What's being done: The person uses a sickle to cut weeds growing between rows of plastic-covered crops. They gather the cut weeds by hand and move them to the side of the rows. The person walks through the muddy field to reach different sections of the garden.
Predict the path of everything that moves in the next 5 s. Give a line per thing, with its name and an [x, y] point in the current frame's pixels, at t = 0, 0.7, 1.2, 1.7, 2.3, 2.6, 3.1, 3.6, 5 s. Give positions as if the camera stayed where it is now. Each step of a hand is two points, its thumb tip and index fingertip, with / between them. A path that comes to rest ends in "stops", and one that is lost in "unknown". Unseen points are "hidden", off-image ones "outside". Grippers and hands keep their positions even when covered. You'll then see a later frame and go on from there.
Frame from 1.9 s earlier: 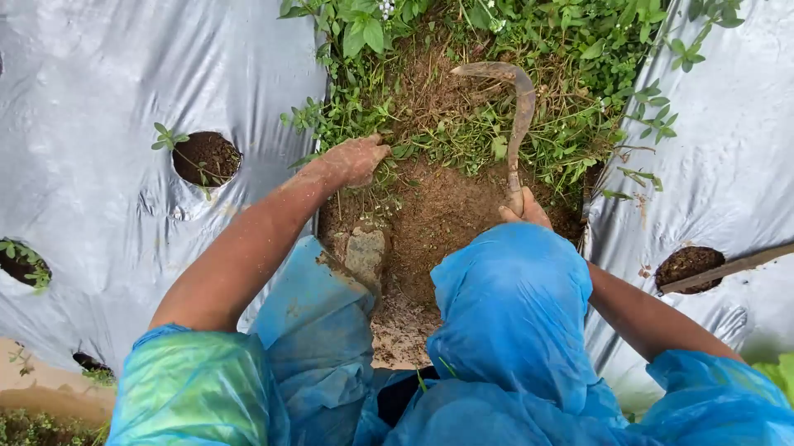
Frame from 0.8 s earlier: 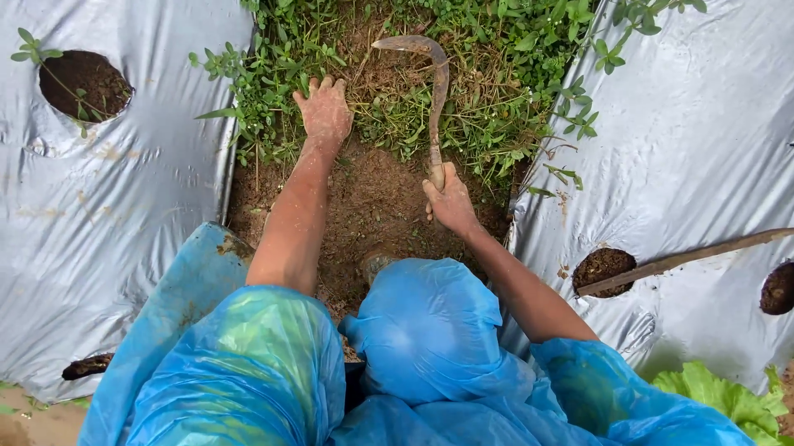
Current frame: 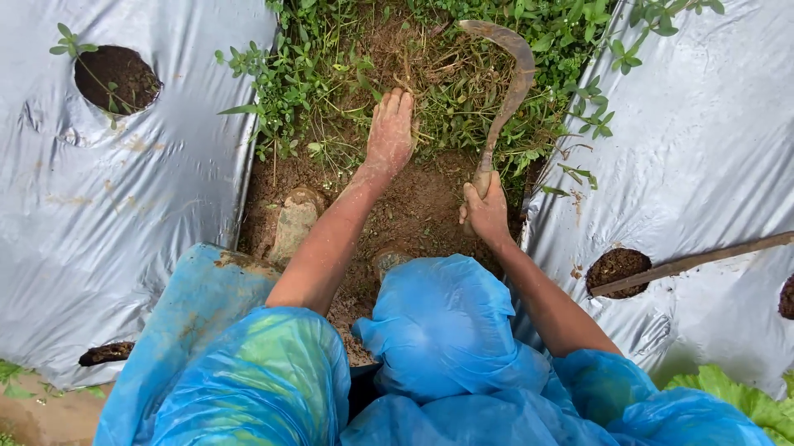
curved sickle with wooden handle: [511, 104] [559, 114] [484, 165] [533, 114] [462, 132] [483, 150] [467, 180] [533, 143] [494, 116]
bunch of cut weeds: [449, 114] [449, 114] [449, 114] [449, 114] [448, 142] [454, 157] [488, 174] [488, 174] [406, 180]
left hand: [416, 118]/[409, 98] [456, 134]/[436, 71] [455, 150]/[440, 76] [451, 137]/[444, 87] [425, 149]/[429, 125] [439, 176]/[435, 151] [464, 161]/[454, 117] [476, 193]/[480, 127] [387, 197]/[398, 165]
right hand: [467, 183]/[473, 178] [506, 190]/[515, 193] [474, 247]/[481, 237] [499, 195]/[509, 198] [481, 205]/[485, 196] [485, 225]/[495, 221] [465, 237]/[482, 216] [489, 214]/[494, 212] [469, 190]/[470, 187]

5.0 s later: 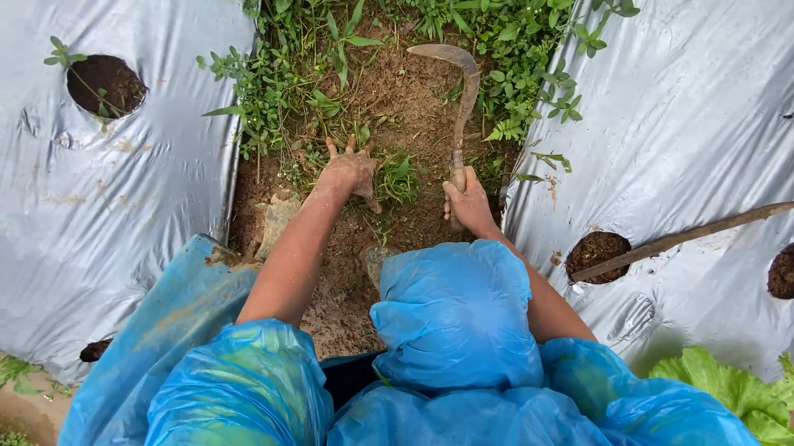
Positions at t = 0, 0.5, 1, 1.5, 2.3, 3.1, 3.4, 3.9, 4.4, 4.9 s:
curved sickle with wooden handle: [465, 109] [456, 135] [445, 148] [424, 178] [425, 125] [469, 83] [406, 165] [462, 71] [398, 110] [362, 123]
bunch of cut weeds: [382, 176] [383, 164] [387, 161] [383, 168] [365, 181] stops
left hand: [367, 193]/[378, 162] [397, 115]/[378, 99] [388, 133]/[383, 115] [381, 125]/[382, 123] [353, 156]/[339, 130] [351, 153]/[337, 130] [350, 156]/[337, 125] [354, 154]/[349, 146] [351, 153]/[339, 136] [349, 153]/[325, 122]
right hand: [445, 183]/[448, 180] [442, 208]/[447, 205] [433, 208]/[440, 200] [423, 228]/[440, 211] [422, 198]/[428, 192] [433, 158]/[443, 152] [415, 228]/[428, 206] [432, 150]/[441, 141] [409, 178]/[410, 170] [394, 176]/[401, 170]

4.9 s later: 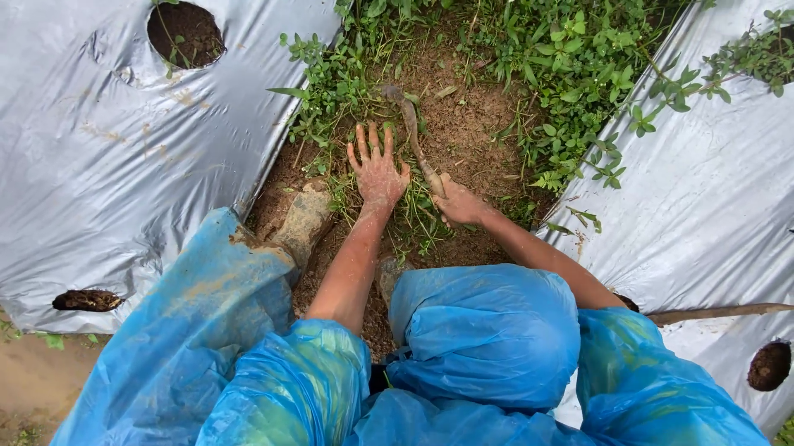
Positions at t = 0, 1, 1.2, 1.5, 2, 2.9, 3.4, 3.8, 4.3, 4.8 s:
curved sickle with wooden handle: [414, 139] [418, 108] [444, 79] [402, 107] [433, 75] [466, 59] [467, 58] [432, 107] [418, 143] [431, 115]
left hand: [400, 164]/[387, 128] [384, 157]/[352, 132] [383, 157]/[353, 133] [382, 156]/[352, 132] [384, 156]/[354, 132] [384, 156]/[355, 131] [385, 155]/[356, 131] [385, 155]/[355, 131] [387, 156]/[358, 131] [384, 137]/[376, 118]
right hand: [432, 195]/[438, 192] [438, 155]/[442, 162] [440, 140]/[443, 148] [410, 163]/[425, 164] [425, 142]/[429, 144] [449, 124]/[453, 124] [450, 125]/[453, 127] [446, 163]/[450, 162] [443, 192]/[455, 199] [449, 179]/[457, 176]

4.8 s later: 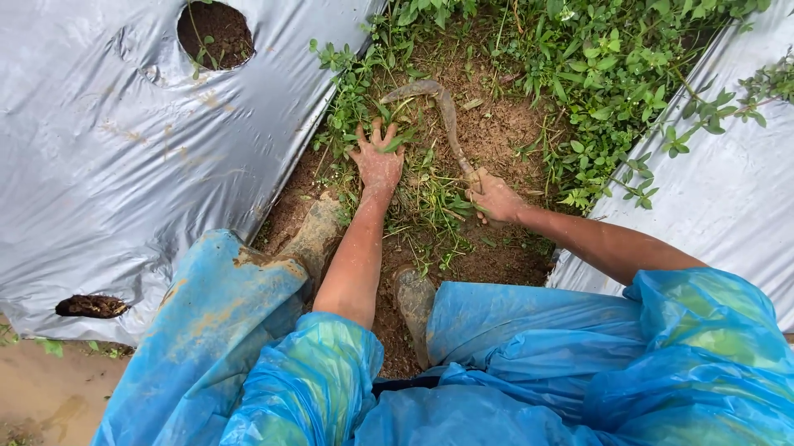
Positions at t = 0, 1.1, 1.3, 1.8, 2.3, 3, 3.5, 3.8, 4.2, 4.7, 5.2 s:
curved sickle with wooden handle: [450, 126] [443, 151] [441, 153] [436, 152] [447, 122] [432, 161] [422, 158] [450, 81] [422, 160] [422, 160] [425, 94]
left hand: [400, 148]/[394, 127] [398, 157]/[394, 133] [409, 159]/[411, 113] [395, 151]/[390, 123] [393, 159]/[387, 139] [392, 173]/[391, 150] [399, 181]/[401, 162] [403, 187]/[408, 167] [414, 190]/[414, 165] [338, 163]/[344, 163] [398, 157]/[407, 147]
right hand: [466, 192]/[474, 190] [478, 214]/[484, 212] [481, 217]/[482, 217] [481, 222]/[464, 207] [458, 195]/[470, 184] [472, 214]/[472, 206] [467, 194]/[467, 186] [469, 153]/[475, 145] [472, 191]/[468, 181] [472, 189]/[471, 179] [467, 157]/[474, 145]

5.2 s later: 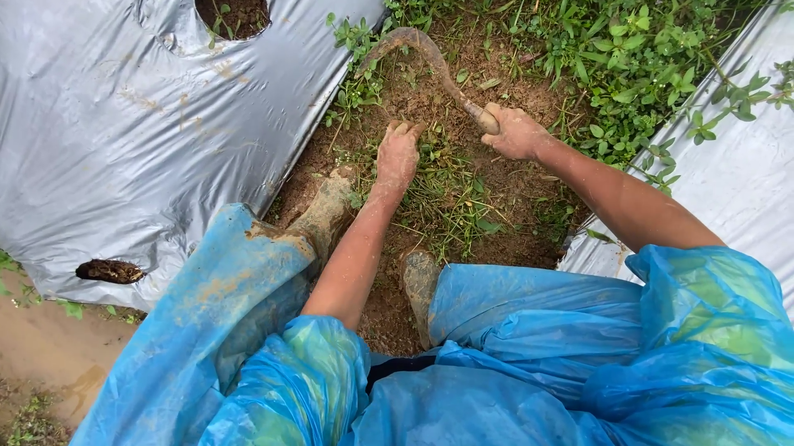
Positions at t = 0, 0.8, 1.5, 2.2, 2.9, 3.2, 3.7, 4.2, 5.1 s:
curved sickle with wooden handle: [443, 74] [443, 92] [444, 93] [451, 132] [465, 61] [455, 75] [490, 41] [495, 42] [443, 94]
left hand: [412, 140]/[423, 129] [409, 140]/[378, 129] [387, 135]/[384, 134] [410, 159]/[405, 147] [380, 114]/[373, 98] [407, 122]/[403, 112] [400, 110]/[393, 79] [375, 109]/[381, 99] [351, 106]/[349, 91]
right hand: [483, 141]/[491, 129] [487, 153]/[496, 143] [488, 152]/[495, 141] [504, 170]/[503, 157] [482, 133]/[492, 127] [480, 146]/[478, 122] [492, 125]/[499, 117] [489, 127]/[494, 119] [472, 156]/[476, 149]

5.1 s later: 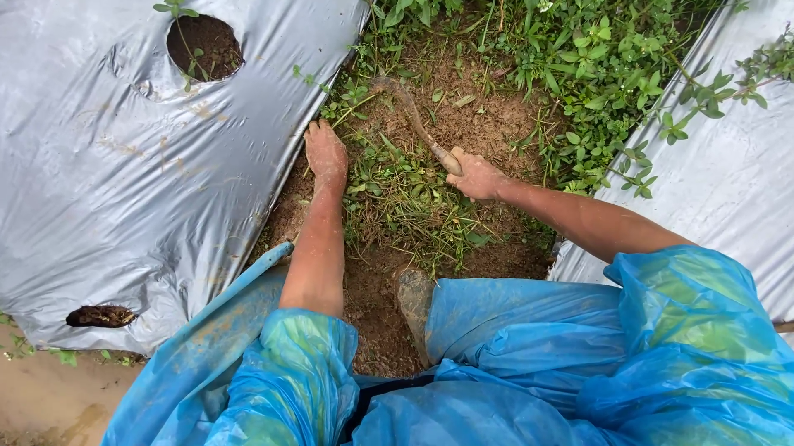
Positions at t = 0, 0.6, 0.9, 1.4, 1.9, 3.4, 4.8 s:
curved sickle with wooden handle: [416, 120] [408, 105] [416, 90] [439, 101] [471, 194] [445, 142] hidden
bunch of cut weeds: [407, 198] [407, 198] [410, 216] [417, 214] [417, 214] [410, 110] hidden
left hand: [326, 138]/[323, 123] [363, 173]/[367, 162] [405, 179]/[403, 164] [394, 182]/[383, 155] [395, 195]/[378, 164] [403, 85]/[383, 51] unknown
right hand: [451, 179]/[454, 171] [440, 175]/[444, 166] [443, 165]/[450, 155] [462, 172]/[473, 163] [477, 234]/[497, 222] [456, 169]/[451, 166] unknown

